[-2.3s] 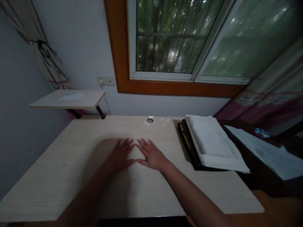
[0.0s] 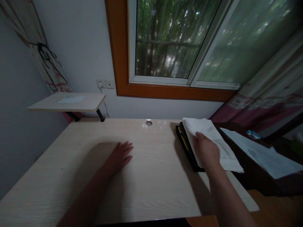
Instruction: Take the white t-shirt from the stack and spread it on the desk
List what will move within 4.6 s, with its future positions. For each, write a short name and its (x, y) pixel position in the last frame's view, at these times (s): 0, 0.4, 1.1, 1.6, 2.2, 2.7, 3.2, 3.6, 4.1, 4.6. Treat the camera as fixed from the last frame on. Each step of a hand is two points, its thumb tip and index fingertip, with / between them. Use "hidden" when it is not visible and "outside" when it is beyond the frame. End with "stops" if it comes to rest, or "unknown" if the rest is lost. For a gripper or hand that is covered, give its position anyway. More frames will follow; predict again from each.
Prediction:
white t-shirt: (201, 134) (166, 136) (143, 159) (141, 160) (141, 160) (141, 161) (141, 161) (137, 160) (131, 163) (132, 161)
left hand: (131, 157)/(134, 148) (131, 157)/(134, 148) (127, 154)/(130, 147) (121, 145)/(124, 142) (124, 146)/(126, 144) (124, 147)/(126, 144) (124, 147)/(125, 143) (120, 143)/(120, 140) (118, 142)/(118, 139) (123, 147)/(122, 136)
right hand: (196, 138)/(196, 133) (176, 137)/(172, 135) (155, 149)/(153, 146) (153, 152)/(149, 149) (153, 152)/(149, 149) unknown

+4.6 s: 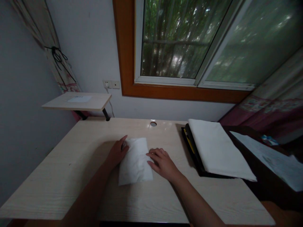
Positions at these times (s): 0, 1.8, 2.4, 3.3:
white t-shirt: (135, 161) (149, 157) (140, 153) (147, 151)
left hand: (127, 147)/(126, 136) (131, 153)/(132, 144) (125, 148)/(126, 146) (131, 156)/(135, 149)
right hand: (149, 163)/(146, 155) (173, 144)/(170, 147) (157, 157)/(152, 150) (174, 149)/(176, 146)

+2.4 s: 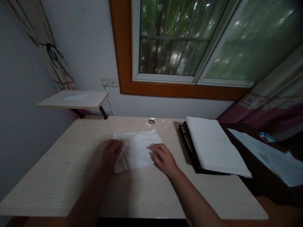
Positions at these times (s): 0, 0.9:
white t-shirt: (137, 151) (144, 149)
left hand: (121, 146)/(123, 144) (128, 154)/(132, 147)
right hand: (154, 154)/(149, 148) (171, 147)/(173, 144)

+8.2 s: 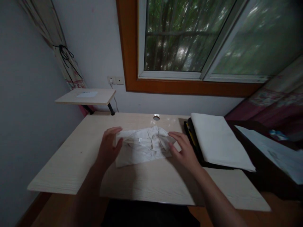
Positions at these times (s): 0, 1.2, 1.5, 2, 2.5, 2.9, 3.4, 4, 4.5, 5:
white t-shirt: (143, 146) (149, 137) (150, 140) (147, 142) (147, 149) (141, 139) (138, 143) (142, 140) (146, 139) (148, 139)
left hand: (120, 141)/(120, 133) (135, 146)/(137, 144) (143, 156)/(145, 154) (149, 162)/(155, 159) (130, 142)/(135, 139) (113, 135)/(114, 131) (124, 136)/(123, 132) (125, 138)/(124, 135) (142, 152)/(144, 147) (139, 151)/(141, 139)

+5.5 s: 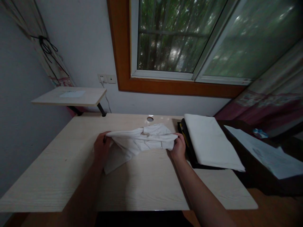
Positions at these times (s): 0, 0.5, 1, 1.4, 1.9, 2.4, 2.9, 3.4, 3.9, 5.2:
white t-shirt: (138, 141) (136, 144) (137, 147) (138, 145) (142, 144) (142, 147) (141, 145) (129, 142) (126, 140) (132, 146)
left hand: (109, 137)/(110, 133) (103, 141)/(107, 138) (118, 147)/(121, 150) (105, 139)/(106, 142) (116, 142)/(118, 141) unknown
right hand: (175, 139)/(174, 137) (167, 144)/(160, 140) (146, 154)/(140, 150) (155, 146)/(152, 145) (163, 145)/(161, 143) (158, 147)/(155, 149) (161, 146)/(159, 150) (173, 141)/(170, 142) (142, 158)/(136, 151) (168, 139)/(166, 136)

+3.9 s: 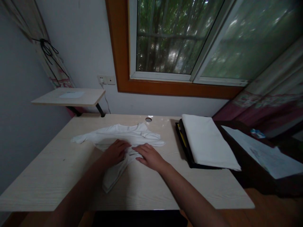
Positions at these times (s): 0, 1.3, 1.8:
white t-shirt: (123, 139) (129, 146) (129, 149)
left hand: (122, 151)/(130, 146) (117, 147)/(120, 148) (124, 154)/(126, 149)
right hand: (139, 157)/(134, 151) (165, 138)/(162, 135) (158, 141)/(152, 141)

